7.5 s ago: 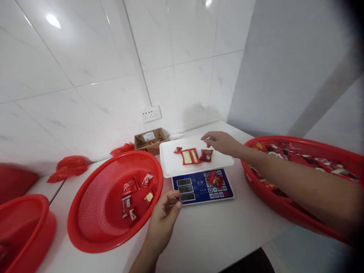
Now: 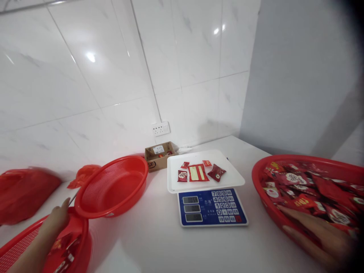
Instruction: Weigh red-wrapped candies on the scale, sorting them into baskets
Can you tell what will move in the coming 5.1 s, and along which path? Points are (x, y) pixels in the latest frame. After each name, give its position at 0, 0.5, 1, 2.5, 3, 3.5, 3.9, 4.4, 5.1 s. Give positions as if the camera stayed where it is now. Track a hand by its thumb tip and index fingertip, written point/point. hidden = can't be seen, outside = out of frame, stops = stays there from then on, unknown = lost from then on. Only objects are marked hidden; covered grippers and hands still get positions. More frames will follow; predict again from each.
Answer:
red plastic basket: (112, 186) (116, 190) (128, 203) (140, 187) stops
dark red candy packet: (217, 173) (217, 173) (217, 173) (217, 173) (217, 173) (220, 172) (172, 160) hidden hidden

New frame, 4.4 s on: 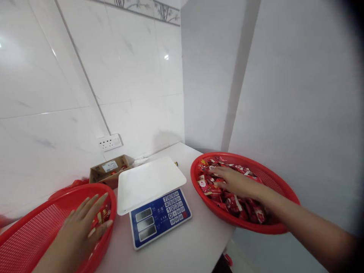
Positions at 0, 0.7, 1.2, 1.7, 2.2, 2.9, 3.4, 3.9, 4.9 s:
long red packet with yellow print: hidden (210, 164) (217, 181) (221, 172) (219, 182) (188, 153) (150, 165) (156, 186) (156, 186)
dark red candy with white lettering: hidden hidden hidden hidden hidden (194, 165) (148, 178) stops
left hand: (104, 222)/(109, 201) (158, 231)/(158, 213) (163, 235)/(163, 219) (165, 238)/(165, 221) (163, 240)/(164, 224) (161, 245)/(162, 226) (142, 261)/(145, 237) (148, 259)/(150, 234) outside
right hand: (214, 182)/(208, 170) (210, 169)/(209, 161) (219, 187)/(213, 173) (220, 178)/(216, 168) (219, 192)/(213, 174) (185, 157)/(186, 150) (148, 171)/(151, 162) (155, 173)/(157, 171) (200, 181)/(195, 173)

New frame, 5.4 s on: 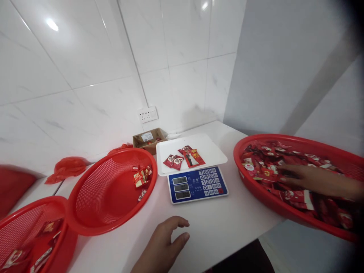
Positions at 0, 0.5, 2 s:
left hand: (187, 234)/(189, 226) (186, 233)/(188, 224) (194, 238)/(196, 225)

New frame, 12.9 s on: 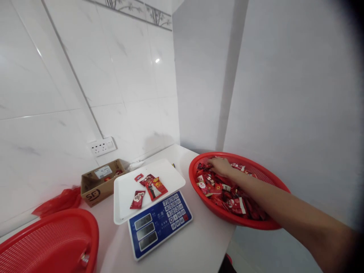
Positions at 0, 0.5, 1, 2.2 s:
right hand: (211, 168)/(208, 165) (186, 167)/(186, 168) (153, 217)/(143, 206) unknown

